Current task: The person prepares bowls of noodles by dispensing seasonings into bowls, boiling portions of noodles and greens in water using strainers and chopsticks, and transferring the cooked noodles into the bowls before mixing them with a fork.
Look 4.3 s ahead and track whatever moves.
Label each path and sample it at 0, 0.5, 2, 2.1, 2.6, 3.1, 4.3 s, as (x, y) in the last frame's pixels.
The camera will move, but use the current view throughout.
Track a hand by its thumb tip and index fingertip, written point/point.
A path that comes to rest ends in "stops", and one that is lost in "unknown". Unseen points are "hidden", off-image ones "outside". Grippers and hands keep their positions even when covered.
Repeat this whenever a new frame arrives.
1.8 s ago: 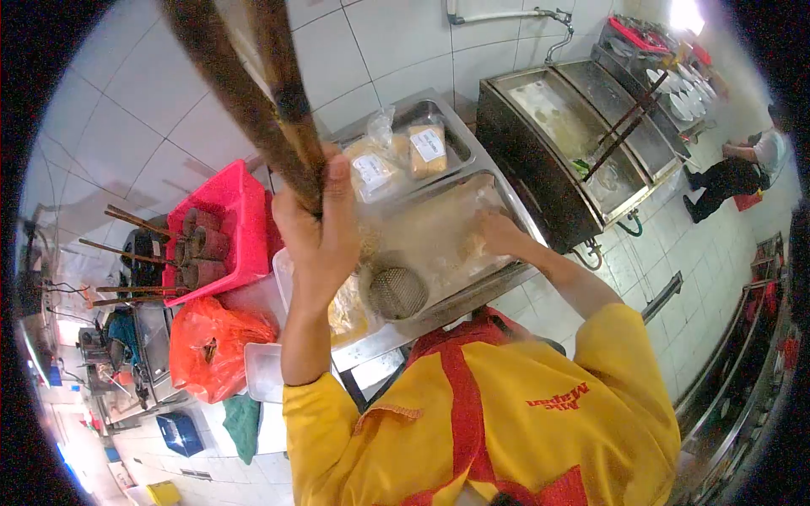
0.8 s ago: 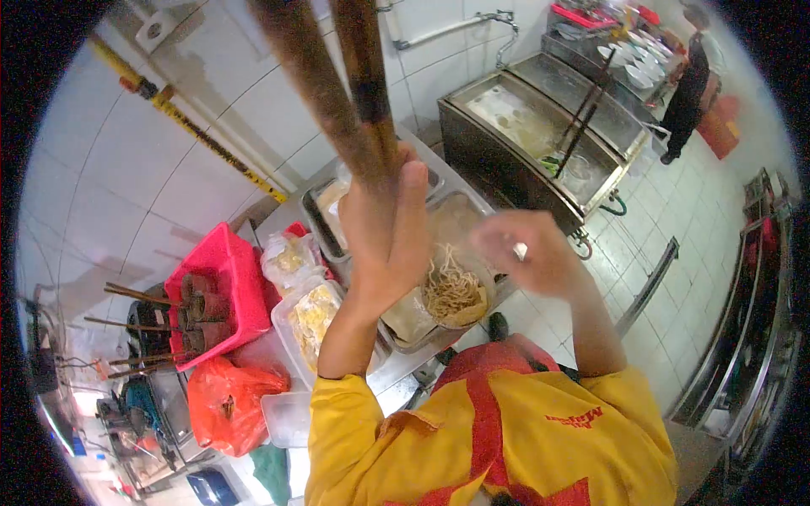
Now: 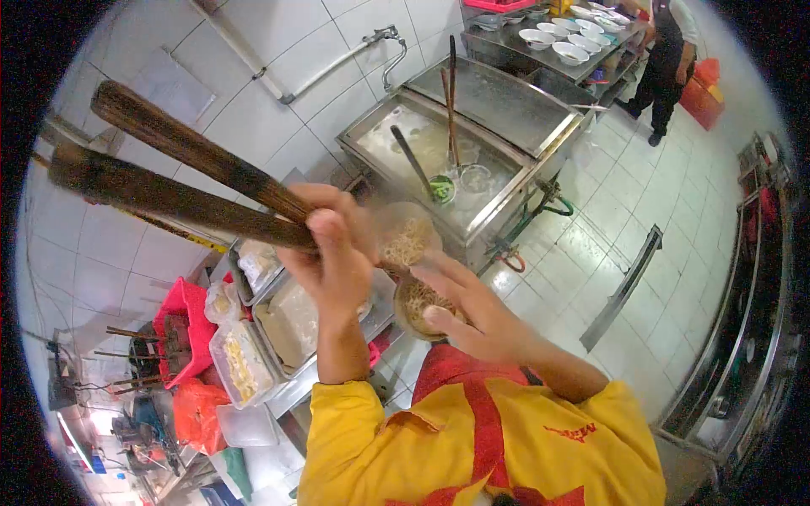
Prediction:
wooden-handled mesh noodle strainer: (424, 307) (363, 152) (427, 102) (421, 100) hidden hidden hidden
wooden-handled mesh noodle strainer: (405, 235) (379, 113) (433, 91) (428, 90) hidden hidden hidden
long metal chopsticks: (589, 108) (589, 108) (488, 62) (469, 79) (439, 102) (437, 101) hidden
bundle of raw noodles: (424, 305) (363, 152) hidden hidden hidden hidden hidden
left hand: (319, 219)/(331, 206) (321, 62)/(326, 90) (397, 61)/(391, 79) stops
right hand: (438, 297)/(427, 276) (588, 219)/(585, 226) (515, 50)/(509, 52) (474, 78)/(474, 78) (445, 96)/(447, 94) (445, 93)/(446, 91) (427, 112)/(430, 110)

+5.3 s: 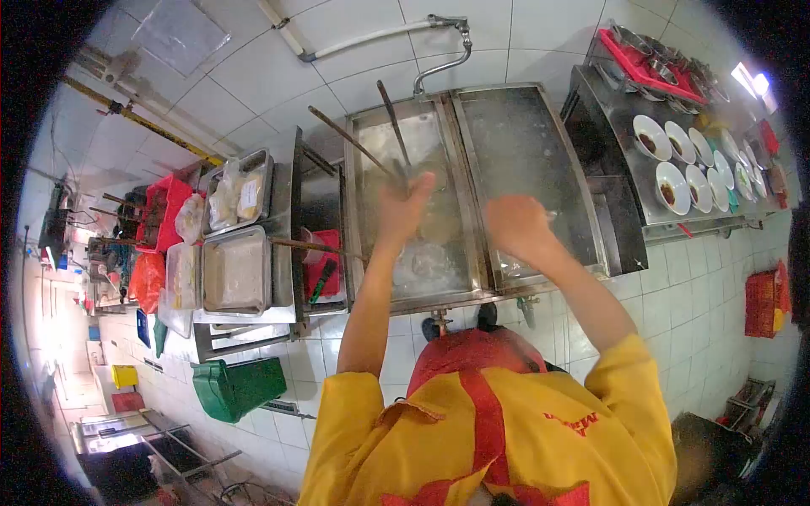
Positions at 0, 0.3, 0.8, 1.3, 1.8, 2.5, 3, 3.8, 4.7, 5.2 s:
wooden-handled mesh noodle strainer: (437, 225) (438, 226) (439, 223) (426, 204) (407, 195) (431, 219) (447, 234) (436, 229) (416, 231) (412, 230)
wooden-handled mesh noodle strainer: (427, 263) (424, 265) (420, 264) (398, 258) (374, 255) (386, 264) (391, 268) (381, 252) (383, 264) (393, 274)
long metal chopsticks: hidden hidden (565, 322) (631, 288) (643, 267) (625, 261) (625, 261) hidden (620, 233) (614, 229)
portion of cooked yellow noodles: hidden hidden (439, 241) (446, 258) (460, 266) (464, 288) (424, 277) hidden (459, 253) (474, 244)
portion of cooked yellow noodles: hidden hidden (416, 283) (415, 306) (414, 319) (383, 307) (372, 302) (342, 288) (419, 283) (448, 288)
left hand: (431, 179)/(426, 188) (416, 181)/(415, 193) (416, 189)/(412, 209) (401, 268)/(383, 275) (360, 337)/(348, 317) (445, 346)/(392, 329) (472, 342)/(456, 346) (456, 351)/(451, 342) (364, 262)/(365, 281) (375, 240)/(392, 279)
right hand: (497, 222)/(502, 222) (478, 261)/(480, 259) (583, 340)/(582, 328) (641, 342)/(641, 332) (652, 327)/(653, 317) (555, 257)/(548, 281) (398, 270)/(396, 291) (385, 293)/(389, 311) (634, 267)/(635, 266) (632, 249)/(633, 251)

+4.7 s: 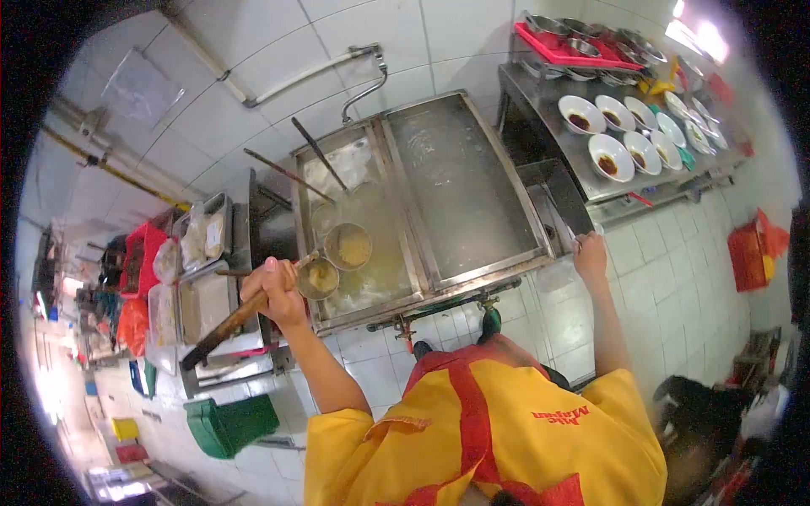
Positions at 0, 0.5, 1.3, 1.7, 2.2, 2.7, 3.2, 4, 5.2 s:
wooden-handled mesh noodle strainer: (349, 245) (360, 235) (508, 172) (509, 202) (495, 205) (511, 204) (510, 203) (515, 195) (486, 156)
wooden-handled mesh noodle strainer: (319, 277) (341, 277) (461, 172) (469, 210) (456, 217) hidden hidden (480, 201) (427, 170)
long metal chopsticks: (559, 214) (557, 213) (572, 200) hidden hidden hidden hidden (590, 252) hidden
portion of cooked yellow noodles: (353, 248) (364, 238) (508, 176) (507, 204) (495, 206) (509, 206) (508, 205) (514, 196) (484, 157)
portion of cooked yellow noodles: (321, 278) (345, 278) (461, 174) (468, 211) hidden hidden hidden (479, 204) (424, 172)
left hand: (272, 264)/(277, 281) (273, 243)/(294, 275) (514, 210)/(487, 228) (530, 233)/(509, 245) (493, 217)/(485, 230) (498, 192)/(489, 209) (496, 175)/(488, 196) (482, 132)/(475, 159) (584, 266)/(545, 260)
right hand: (577, 243)/(579, 241) (576, 227)/(579, 228) (619, 242)/(616, 236) (547, 233)/(548, 234) (541, 229)/(543, 233) (550, 237)/(550, 237) (552, 244)/(552, 243) (612, 258)/(611, 250) (485, 168)/(489, 188)

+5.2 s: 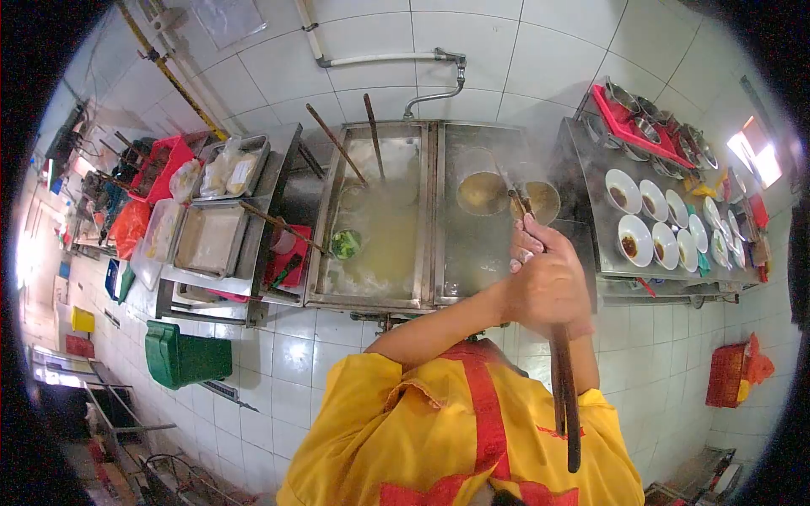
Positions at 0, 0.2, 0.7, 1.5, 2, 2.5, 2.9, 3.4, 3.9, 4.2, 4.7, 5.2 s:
wooden-handled mesh noodle strainer: (538, 202) (542, 205) (527, 214) (515, 210) (502, 213) (500, 215) (512, 214) (524, 229) (588, 295) (636, 398) (693, 352) (690, 227)
wooden-handled mesh noodle strainer: (482, 194) (482, 193) (475, 204) (471, 196) (459, 198) (455, 201) (465, 198) (481, 217) (553, 295) (611, 398) (612, 375) (632, 332)
portion of cooked yellow noodles: (535, 202) (539, 204) (528, 208) (513, 213) (504, 216) (500, 218) (507, 218) (539, 253) (569, 289) (629, 406) hidden hidden
portion of cooked yellow noodles: (478, 195) (479, 196) (472, 206) (472, 199) (464, 200) (460, 204) (466, 202) (475, 216) (530, 283) (600, 395) (618, 356) (626, 333)
left hand: (587, 328)/(556, 312) (579, 336)/(559, 321) (554, 279)/(554, 272) (514, 326)/(513, 309) (366, 403)/(362, 409) (357, 350)/(360, 359) (360, 383)/(358, 392) (365, 358)/(367, 367) (510, 373)/(523, 379) (615, 407)/(624, 421) (614, 380)/(612, 380) (626, 350)/(626, 351)
right hand: (531, 211)/(529, 230) (532, 215)/(533, 243) (519, 224)/(529, 240) (521, 207)/(524, 213) (520, 201)/(523, 210) (517, 209)/(516, 214) (515, 211)/(521, 219) (522, 217)/(531, 229) (592, 320)/(594, 329) (620, 426)/(618, 441) (689, 384)/(683, 388) (681, 291)/(679, 292)

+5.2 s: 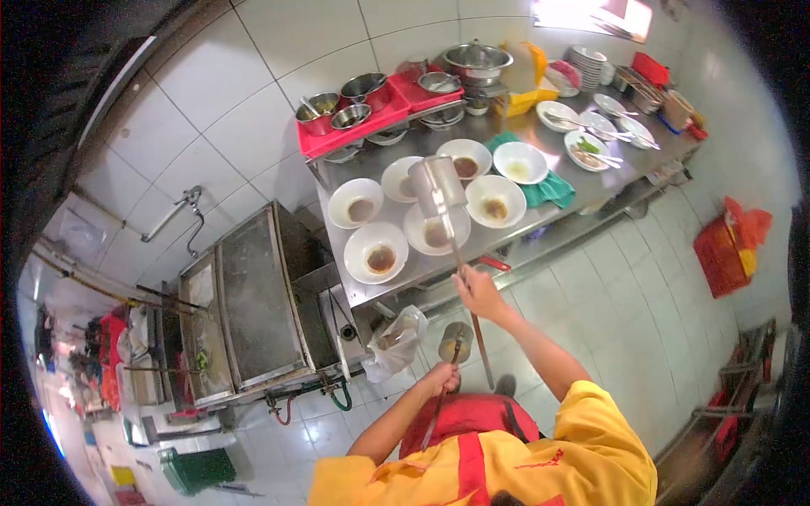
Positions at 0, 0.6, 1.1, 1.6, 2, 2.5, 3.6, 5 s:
wooden-handled mesh noodle strainer: (437, 185) (415, 168) (613, 228) (631, 335) (533, 298) (328, 303) (326, 291) (326, 291)
wooden-handled mesh noodle strainer: (456, 342) (490, 360) (492, 196) (474, 162) (378, 211) (291, 337) (333, 341) (336, 340)
strainer of green vegetables: (201, 361) (201, 361) (201, 361) (201, 361) (201, 361) (201, 361) (201, 361) (149, 361)
portion of cooked yellow noodles: (452, 345) hidden hidden (493, 206) stops
left hand: (457, 365)/(453, 368) (497, 394)/(498, 398) (510, 265)/(518, 280) (507, 228)/(514, 241) (414, 328)/(422, 342) (294, 406)/(294, 418) (324, 354)/(321, 352) (96, 372)/(110, 367)
right hand: (454, 280)/(462, 280) (481, 250)/(486, 248) (648, 299)/(650, 303) (639, 386)/(641, 388) (597, 332)/(603, 333) (348, 332)/(343, 320) (324, 313)/(322, 320) (391, 310)/(394, 310)

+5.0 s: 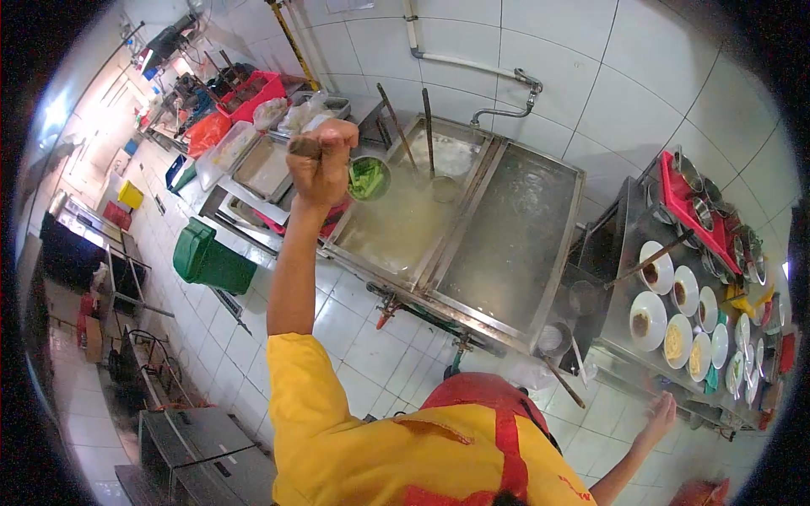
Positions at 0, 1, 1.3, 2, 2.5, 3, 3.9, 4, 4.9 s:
strainer of green vegetables: (367, 178) (356, 149) (381, 196) (387, 205) (376, 209) (393, 199) (390, 213) (389, 212) (478, 414)
left hand: (329, 128)/(349, 145) (175, 342)/(241, 264) (320, 149)/(331, 165) (305, 169)/(322, 185) (281, 245)/(294, 230) (306, 203)/(325, 220) (309, 173)/(329, 188) (304, 176)/(323, 189) (533, 455)/(537, 455)
right hand: (670, 396)/(664, 393) (572, 443)/(571, 447) (573, 446)/(572, 450) (587, 364)/(601, 359) (583, 366)/(595, 367) (600, 425)/(599, 430) (572, 434)/(569, 440) (568, 435)/(566, 440) (553, 442)/(548, 446)

